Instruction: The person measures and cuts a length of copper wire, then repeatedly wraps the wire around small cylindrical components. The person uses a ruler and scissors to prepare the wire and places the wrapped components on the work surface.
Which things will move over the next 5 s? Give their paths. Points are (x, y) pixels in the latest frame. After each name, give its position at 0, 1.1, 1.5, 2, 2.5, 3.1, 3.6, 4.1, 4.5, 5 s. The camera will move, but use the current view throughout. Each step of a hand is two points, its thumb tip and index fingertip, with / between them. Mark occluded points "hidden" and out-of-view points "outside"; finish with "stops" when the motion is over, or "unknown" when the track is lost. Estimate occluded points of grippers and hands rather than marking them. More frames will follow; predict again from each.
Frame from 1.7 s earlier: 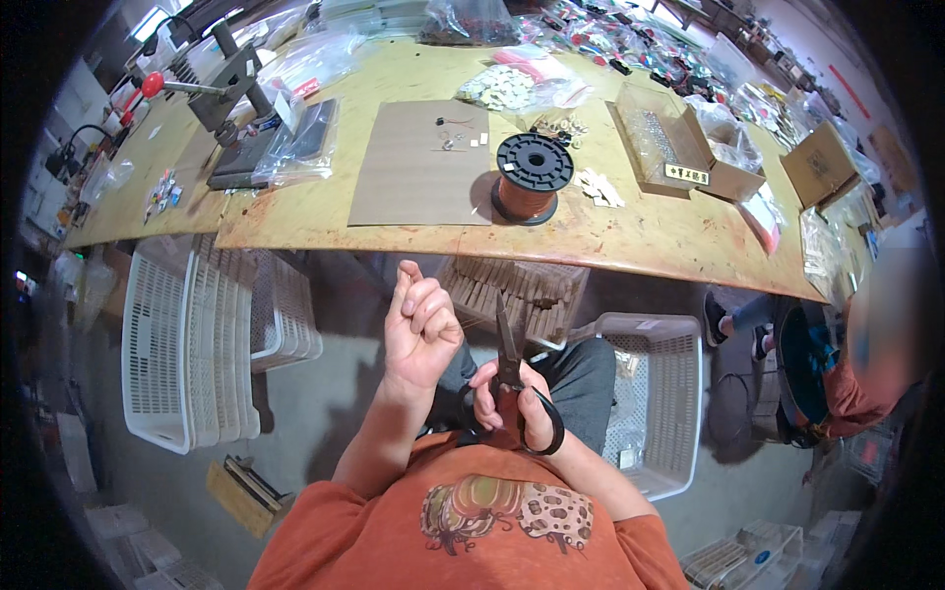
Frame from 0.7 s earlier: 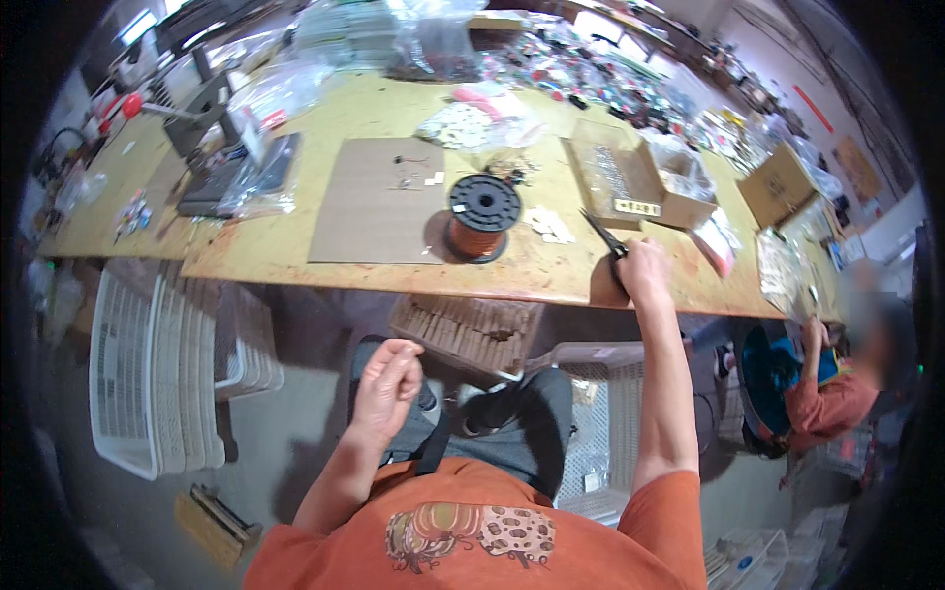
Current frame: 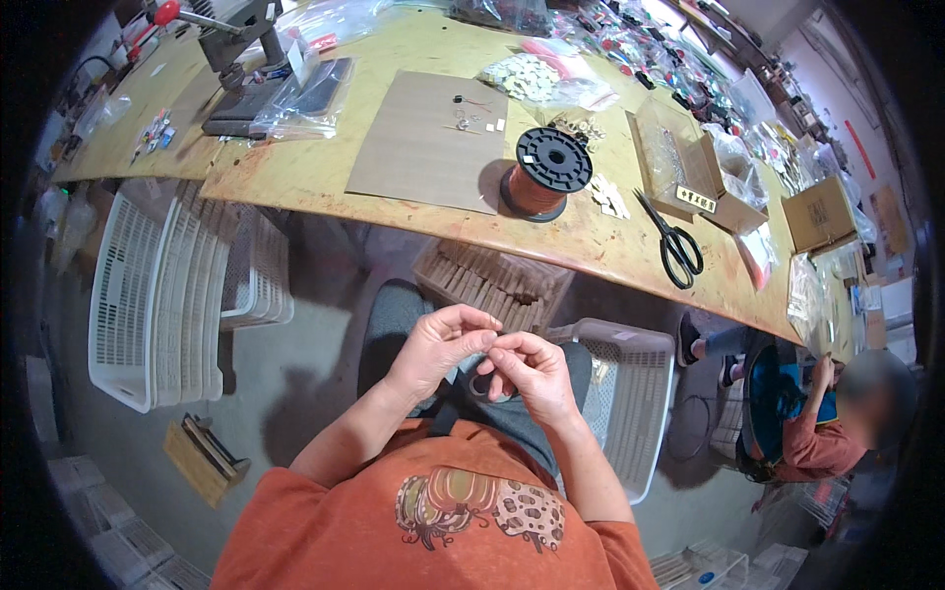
black spool of copper wire: (546, 174) (546, 174) (546, 174) (546, 174) (545, 172) (544, 176) (546, 180) (567, 197) (587, 209) (572, 185)
thin copper wire strand: (498, 336) (498, 318) (495, 364) (502, 352) hidden hidden hidden (486, 289) (478, 327) (498, 355)
left hand: (486, 334)/(492, 324) (435, 275)/(431, 275) (344, 96)/(342, 101) (404, 204)/(396, 200) (453, 243)/(442, 230) (463, 239)/(458, 235) (469, 241)/(457, 226) (471, 283)/(474, 291) (458, 326)/(460, 330) (471, 352)/(474, 358)
right hand: (498, 350)/(489, 351) (510, 321)/(503, 324) (507, 369)/(500, 373) (506, 362)/(500, 364) (543, 194)/(562, 171) (552, 198)/(558, 166) (557, 202)/(560, 171) (611, 211)/(602, 185) (592, 242)/(627, 227) (607, 167)/(620, 171)

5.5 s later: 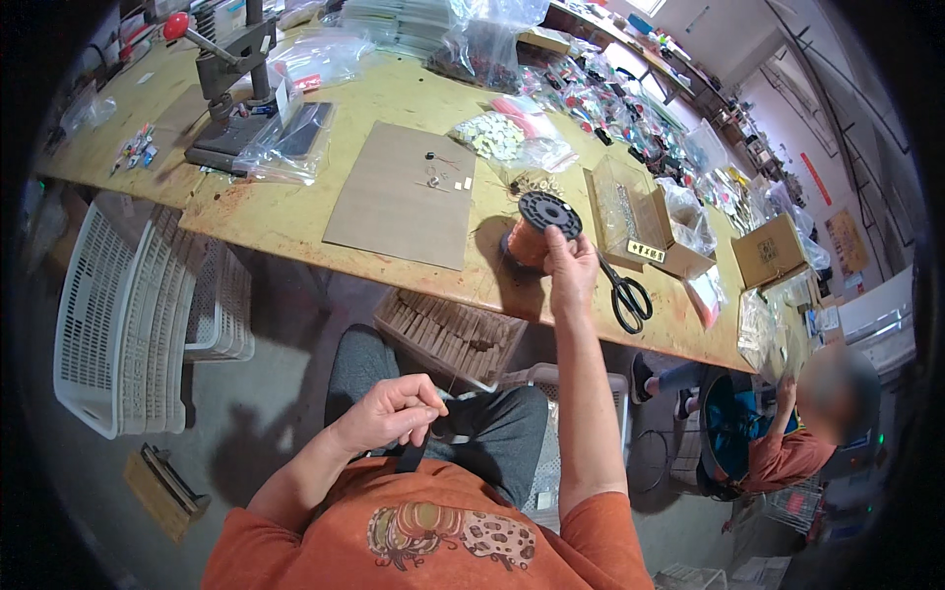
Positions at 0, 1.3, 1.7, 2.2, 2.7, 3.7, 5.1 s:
black spool of copper wire: (540, 230) (532, 209) (523, 211) stops
thin copper wire strand: (453, 400) (462, 428) (466, 425) (463, 433) (462, 417) (474, 430) (457, 419)
left hand: (434, 413)/(438, 416) (449, 458)/(454, 461) (461, 449)/(467, 446) (461, 423)/(465, 423) (455, 395)/(457, 394) (476, 433)/(472, 431) (460, 420)/(467, 425)
right hand: (553, 230)/(559, 231) (559, 218)/(556, 230) (500, 413)/(486, 418) (470, 453)/(461, 458) (477, 461)/(465, 467) (476, 452)/(454, 454) (469, 482)/(472, 489)

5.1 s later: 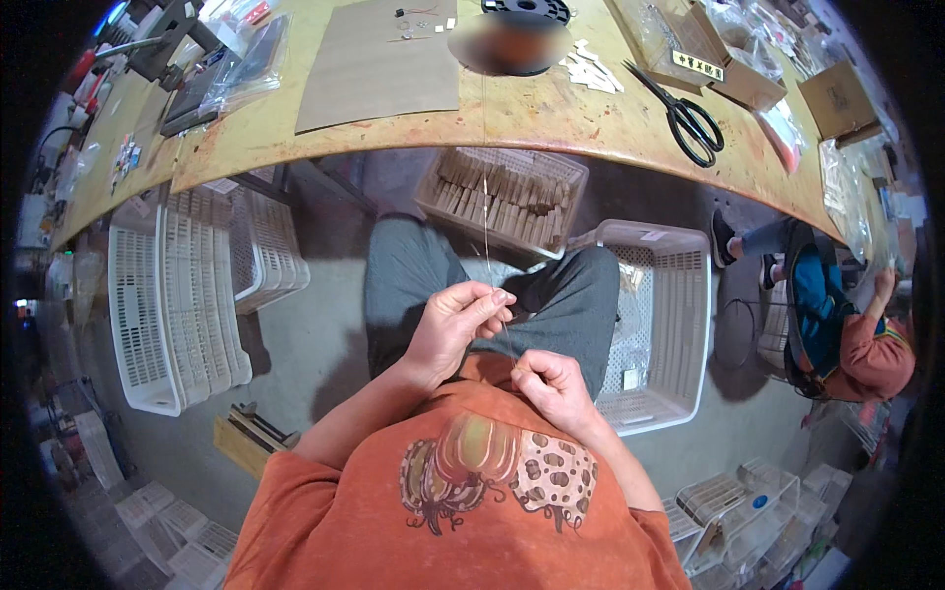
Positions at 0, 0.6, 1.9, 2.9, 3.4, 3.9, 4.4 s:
thin copper wire strand: (495, 295) (486, 264) (483, 239) (505, 231) (495, 212) stops
left hand: (496, 296)/(507, 302) (484, 256)/(496, 262) (483, 248)/(487, 261) (481, 239)/(476, 233) (474, 200)/(475, 186) (497, 196)/(497, 199) (500, 187)/(506, 192)
right hand: (519, 374)/(524, 382) (513, 377)/(518, 382) (492, 235)/(489, 234) (503, 240)/(504, 244) (516, 237)/(515, 238) (505, 238)/(504, 240) (503, 239)/(496, 239)

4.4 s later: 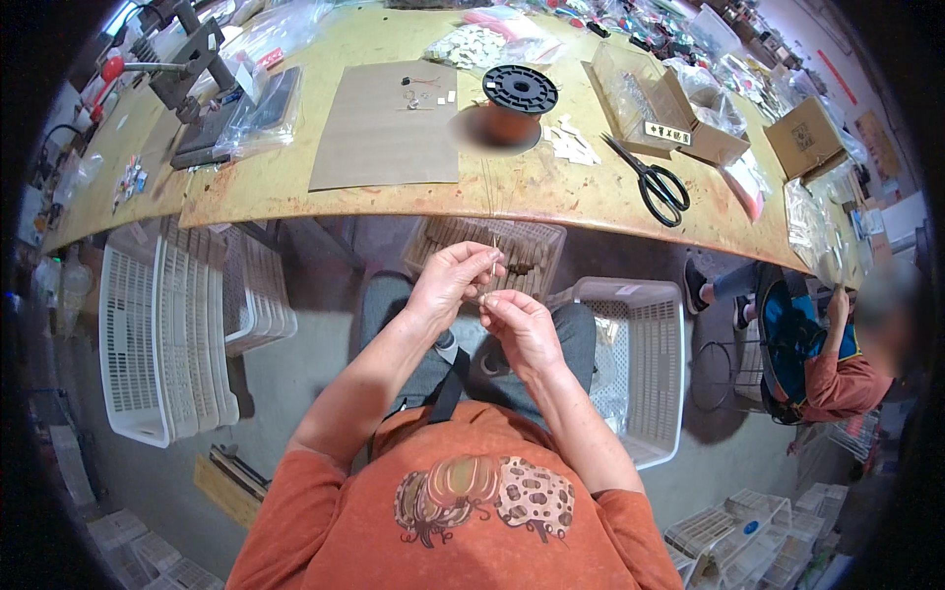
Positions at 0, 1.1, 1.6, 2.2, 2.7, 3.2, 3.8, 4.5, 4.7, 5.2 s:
thin copper wire strand: (492, 277) (497, 264) (495, 262) (494, 259) (491, 261) (483, 268) (474, 262) (486, 248) (483, 255) (482, 270)
left hand: (492, 253)/(497, 258) (493, 252)/(500, 258) (491, 250)/(498, 256) (489, 250)/(496, 255) (488, 242)/(496, 247) (485, 239)/(491, 243) (476, 243)/(480, 248) (478, 249)/(481, 254) (479, 264)/(482, 269) (483, 280)/(486, 284)
right hand: (494, 299)/(488, 299) (504, 286)/(487, 288) (502, 287)/(490, 294) (500, 287)/(483, 291) (496, 293)/(487, 304) (483, 325)/(476, 337) (463, 336)/(451, 343) (504, 260)/(497, 256) (497, 252)/(484, 249) (492, 263)/(489, 261)

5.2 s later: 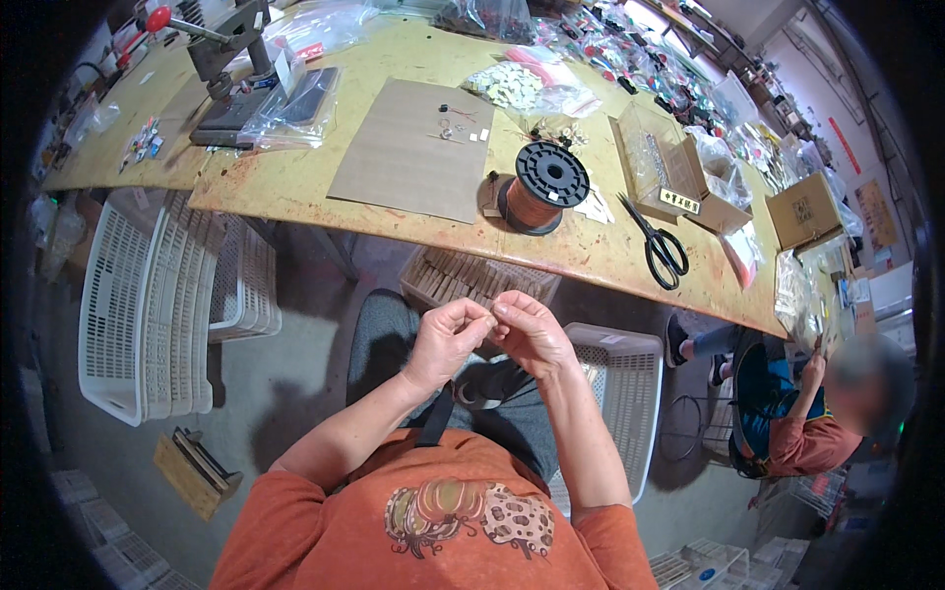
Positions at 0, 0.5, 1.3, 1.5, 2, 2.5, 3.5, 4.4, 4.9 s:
thin copper wire strand: (492, 310) (487, 313) (492, 306) (495, 303) (503, 299) (505, 295) (501, 272) (506, 254) (505, 253)
left hand: (492, 320)/(494, 324) (486, 320)/(488, 325) (482, 316)/(480, 310) (481, 312)/(482, 304) (496, 292)/(499, 288) (497, 297)/(497, 290) (500, 278)/(507, 285) (506, 251)/(512, 262) (505, 256)/(510, 266)
right hand: (502, 304)/(499, 302) (499, 308)/(492, 306) (502, 303)/(500, 306) (502, 307)/(502, 308) (507, 306)/(500, 308) (502, 304)/(495, 309) (498, 304)/(490, 310) (492, 307)/(486, 311) (527, 195)/(572, 147)

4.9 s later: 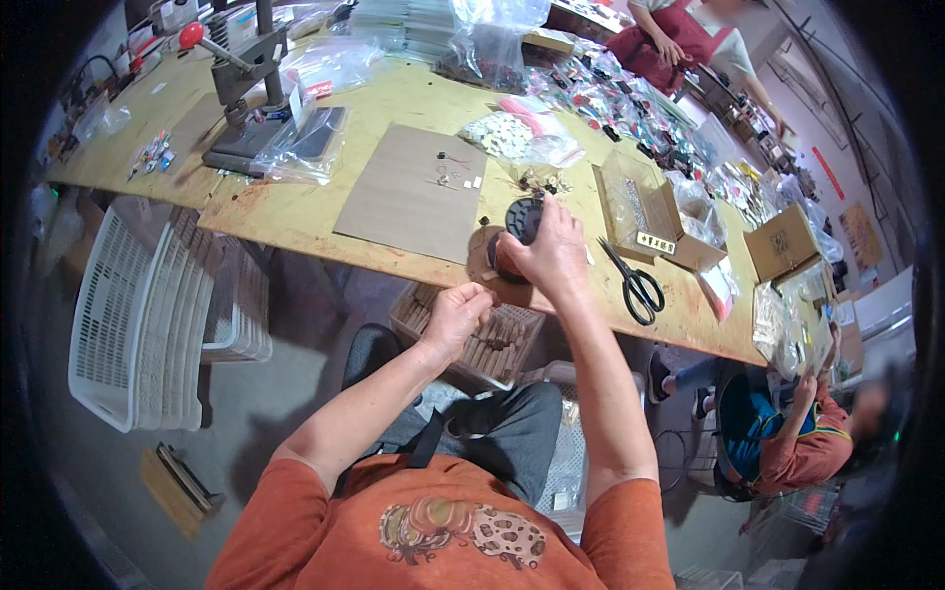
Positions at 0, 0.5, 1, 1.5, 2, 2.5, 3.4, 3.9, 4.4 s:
black spool of copper wire: (520, 240) (538, 240) (561, 236) (570, 250) (570, 250) (566, 251) (542, 240) (555, 241) (558, 242)
thin copper wire strand: (493, 292) (499, 295) (513, 302) (520, 313) (508, 301) (512, 330) (502, 352) (505, 381) (483, 394)
left hand: (493, 294)/(497, 304) (489, 293)/(494, 304) (502, 298)/(507, 308) (510, 317)/(516, 327) (503, 307)/(508, 319) (505, 334)/(507, 345) (497, 376)/(500, 387) (495, 408)/(498, 419) (475, 415)/(479, 426)
right hand: (514, 239)/(555, 196) (541, 249)/(548, 214) (581, 236)/(576, 214) (565, 300)/(559, 294) (532, 299)/(537, 280) (557, 237)/(603, 212) (552, 245)/(549, 205) (555, 242)/(562, 204) (553, 223)/(588, 218)

